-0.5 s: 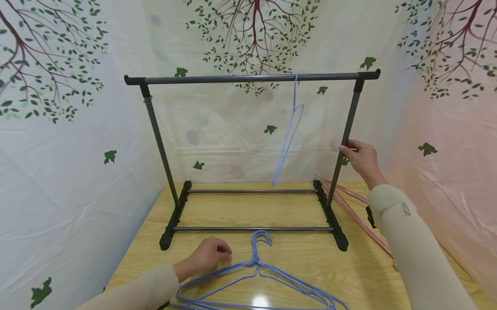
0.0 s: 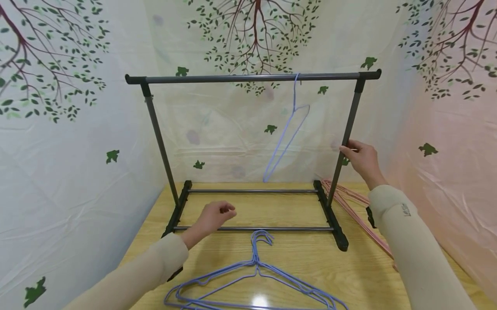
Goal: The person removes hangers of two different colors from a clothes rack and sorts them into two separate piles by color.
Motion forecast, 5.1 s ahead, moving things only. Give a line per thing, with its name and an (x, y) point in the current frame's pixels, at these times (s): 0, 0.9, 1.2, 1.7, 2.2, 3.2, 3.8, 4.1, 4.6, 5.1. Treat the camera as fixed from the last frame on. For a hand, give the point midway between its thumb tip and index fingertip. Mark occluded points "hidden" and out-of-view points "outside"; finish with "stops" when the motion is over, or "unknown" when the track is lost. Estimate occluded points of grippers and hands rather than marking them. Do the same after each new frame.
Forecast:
light blue wire hanger: (291, 131) (291, 131) (291, 126) (290, 125) (285, 119) (273, 118) (260, 129) (250, 144) (246, 169) (247, 196)
left hand: (237, 212) (268, 129) (277, 127) (274, 131) (269, 125) (250, 125) (235, 135) (225, 148) (221, 173) (221, 197)

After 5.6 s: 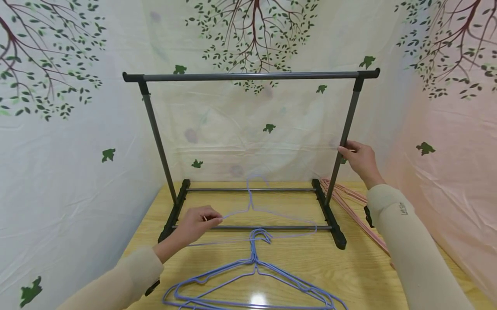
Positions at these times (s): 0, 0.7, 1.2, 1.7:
light blue wire hanger: (252, 220) (253, 255) (253, 271) (254, 277)
left hand: (224, 220) (223, 249) (224, 261) (224, 268)

